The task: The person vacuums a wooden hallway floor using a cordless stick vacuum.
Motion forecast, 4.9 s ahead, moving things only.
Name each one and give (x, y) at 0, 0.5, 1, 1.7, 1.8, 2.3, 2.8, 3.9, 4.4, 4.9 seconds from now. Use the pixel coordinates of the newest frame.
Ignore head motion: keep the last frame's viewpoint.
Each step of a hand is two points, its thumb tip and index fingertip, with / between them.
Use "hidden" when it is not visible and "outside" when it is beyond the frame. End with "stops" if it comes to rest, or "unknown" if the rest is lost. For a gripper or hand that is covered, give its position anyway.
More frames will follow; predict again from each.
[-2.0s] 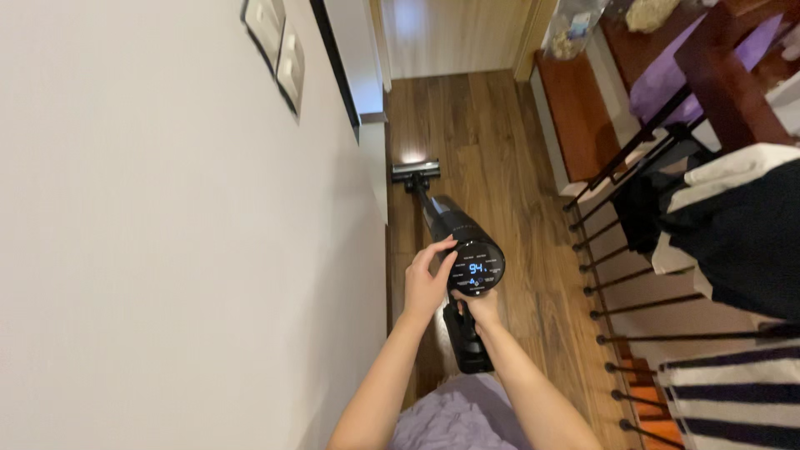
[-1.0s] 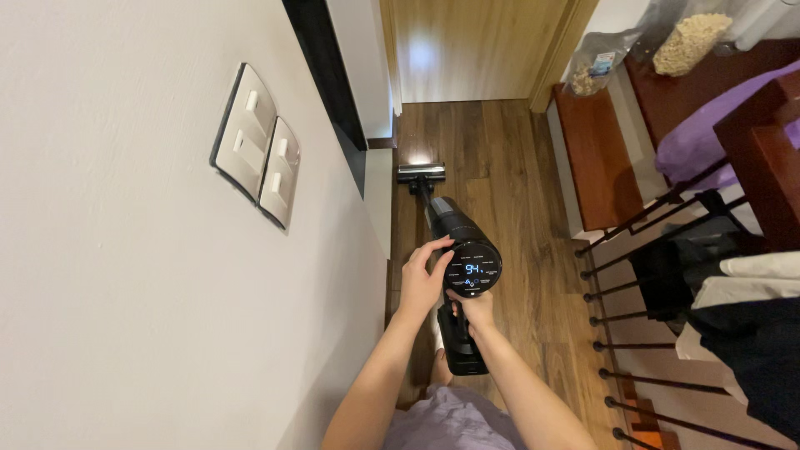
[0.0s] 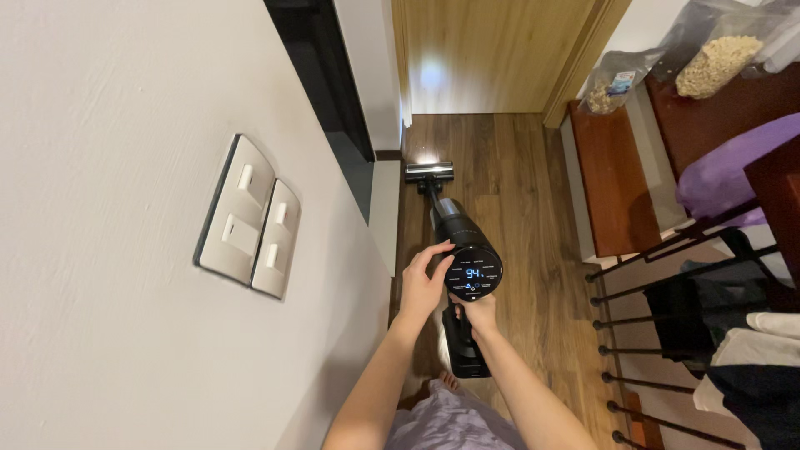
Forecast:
black cordless stick vacuum: (462, 240) (461, 224) (457, 214) (451, 179) (448, 169) (443, 149) (443, 146) (462, 156) (468, 173) (452, 162)
left hand: (450, 258)/(450, 246) (445, 238)/(445, 226) (442, 227)/(443, 214) (433, 185)/(433, 174) (431, 174)/(431, 164) (427, 152)/(428, 144) (428, 150)/(429, 142) (452, 160)/(453, 149) (457, 174)/(459, 164) (437, 164)/(438, 155)
right hand: (451, 294)/(457, 294) (450, 280)/(456, 279) (446, 274)/(451, 271) (439, 237)/(444, 234) (437, 228)/(442, 224) (431, 206)/(436, 205) (433, 201)/(438, 199) (454, 216)/(455, 214) (455, 232)/(455, 232) (447, 220)/(447, 220)

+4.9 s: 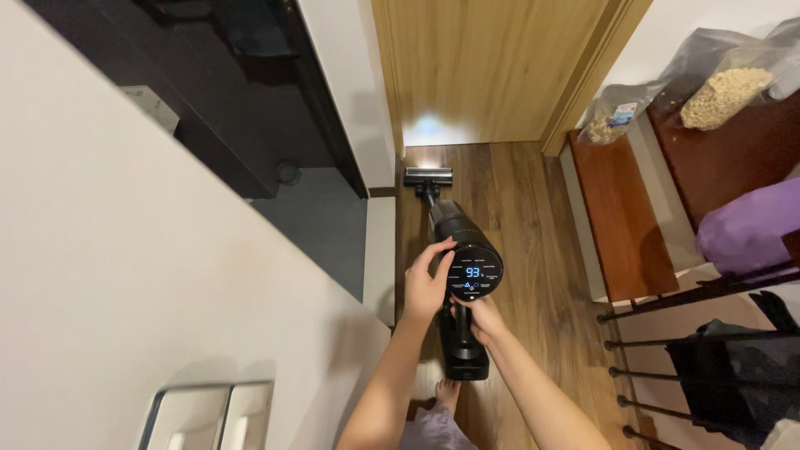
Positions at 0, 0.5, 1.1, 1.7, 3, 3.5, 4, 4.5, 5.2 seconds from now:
black cordless stick vacuum: (462, 238) (463, 219) (454, 205) (445, 203) (497, 273) (488, 264) (491, 244) (494, 239) (487, 229)
left hand: (450, 254)/(451, 242) (450, 228)/(451, 218) (438, 214)/(441, 204) (427, 213)/(430, 203) (498, 303)/(497, 289) (483, 286)/(485, 273) (504, 256)/(506, 246) (504, 252)/(507, 244) (478, 245)/(480, 235)
right hand: (455, 293)/(455, 291) (455, 273)/(456, 271) (450, 258)/(452, 255) (441, 257)/(442, 251) (477, 339)/(482, 329) (460, 326)/(464, 316) (456, 301)/(454, 290) (462, 299)/(463, 288) (461, 285)/(467, 280)

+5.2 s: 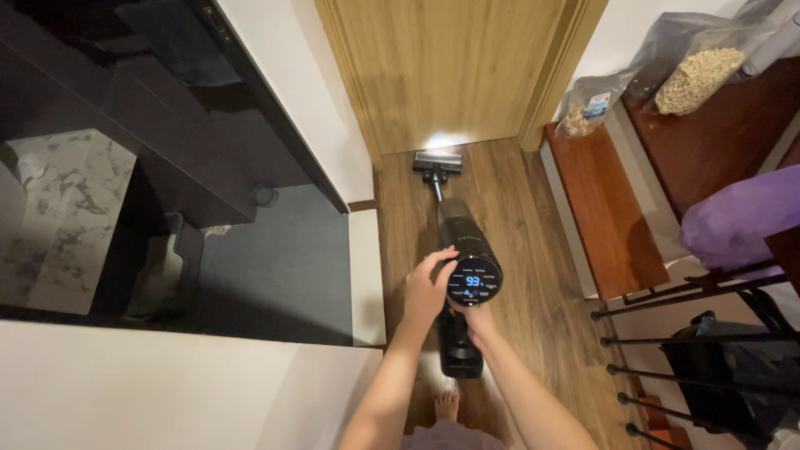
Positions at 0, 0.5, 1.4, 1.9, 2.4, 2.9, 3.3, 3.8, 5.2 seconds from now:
black cordless stick vacuum: (464, 243) (459, 243) (472, 258) (489, 290) (481, 368) (462, 442) outside outside outside
left hand: (452, 264)/(452, 253) (445, 268)/(445, 255) (470, 283)/(471, 272) (495, 326)/(495, 314) (485, 431)/(484, 419) outside outside outside outside
right hand: (449, 299)/(454, 293) (453, 300)/(456, 295) (454, 318)/(460, 301) (471, 349)/(468, 337) (466, 422)/(467, 411) outside outside outside outside

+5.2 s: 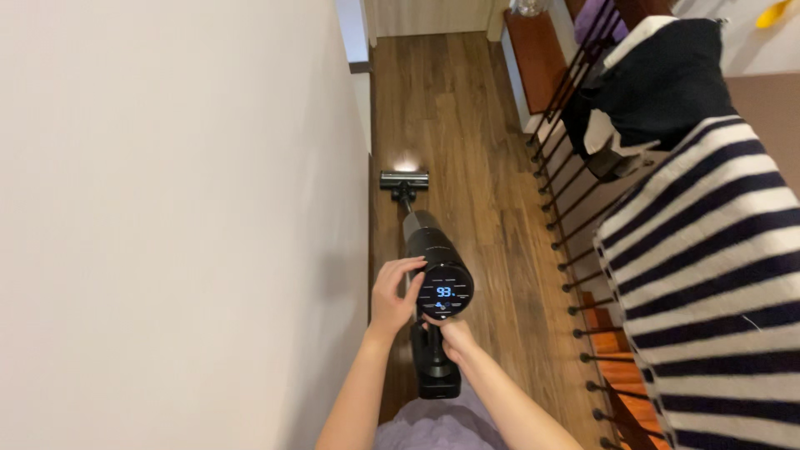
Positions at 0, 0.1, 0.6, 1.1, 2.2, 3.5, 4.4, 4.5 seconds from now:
black cordless stick vacuum: (435, 252) (435, 263) (434, 303) (422, 317) (446, 291) (467, 230) (478, 205) (478, 200)
left hand: (421, 274)/(421, 263) (420, 287)/(419, 277) (414, 348)/(416, 324) (387, 351)/(393, 329) (430, 335)/(434, 299) (453, 259)/(454, 226) (467, 239)/(457, 197) (468, 237)/(456, 193)
right hand: (426, 313)/(428, 309) (424, 325)/(426, 321) (443, 353)/(442, 338) (413, 376)/(424, 346) (403, 327)/(403, 318) (430, 272)/(428, 268) (453, 257)/(453, 254) (457, 254)/(458, 248)

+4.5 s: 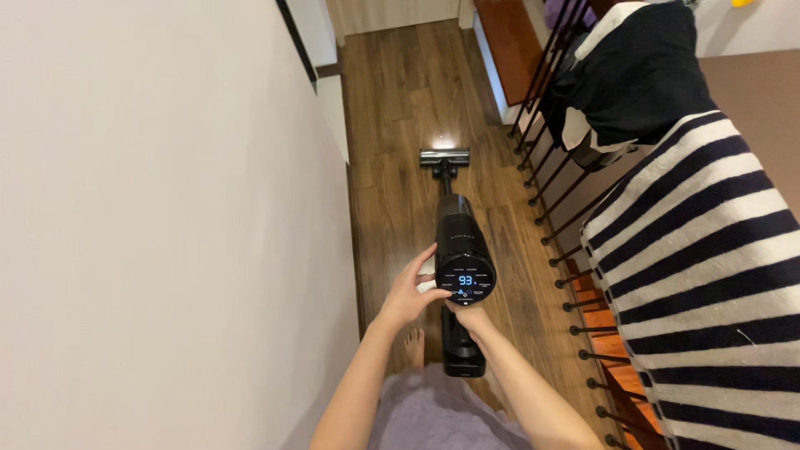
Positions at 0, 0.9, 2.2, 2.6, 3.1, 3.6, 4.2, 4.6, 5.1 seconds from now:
black cordless stick vacuum: (460, 243) (461, 211) (464, 140) (458, 118) (449, 98) (438, 76) (431, 61) (426, 49) (414, 33)
left hand: (449, 297)/(432, 246) (452, 255)/(443, 203) (454, 170)/(448, 123) (450, 144)/(442, 100) (441, 120)/(432, 79) (432, 92)/(419, 55) (426, 78)/(412, 43) (419, 64)/(404, 32) (408, 50)/(391, 17)
right hand: (444, 296)/(445, 287) (457, 272)/(459, 256) (456, 209)/(461, 198) (456, 189)/(459, 178) (452, 166)/(454, 156) (444, 144)/(449, 129) (438, 123)/(445, 105) (434, 114)/(443, 91) (426, 93)/(436, 65)

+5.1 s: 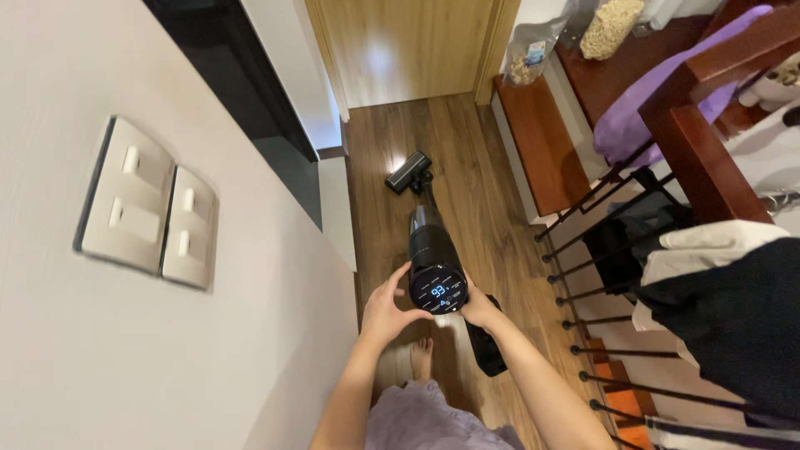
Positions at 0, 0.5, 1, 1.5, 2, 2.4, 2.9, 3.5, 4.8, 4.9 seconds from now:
black cordless stick vacuum: (434, 252) (414, 220) (397, 185) (379, 167) (374, 157) (373, 130) (364, 112) (358, 110) (419, 162) (425, 173)
left hand: (433, 321)/(407, 262) (414, 279)/(387, 228) (400, 235)/(371, 194) (385, 210)/(355, 175) (384, 196)/(351, 169) (389, 165)/(353, 154) (384, 143)/(348, 139) (377, 141)/(341, 135) (421, 190)/(415, 159) (429, 205)/(423, 174)
right hand: (448, 311)/(459, 265) (430, 273)/(439, 230) (420, 236)/(423, 195) (406, 216)/(405, 176) (407, 198)/(401, 166) (410, 162)/(392, 133) (399, 132)/(381, 108) (395, 133)/(377, 107) (413, 230)/(420, 218) (418, 241)/(424, 226)

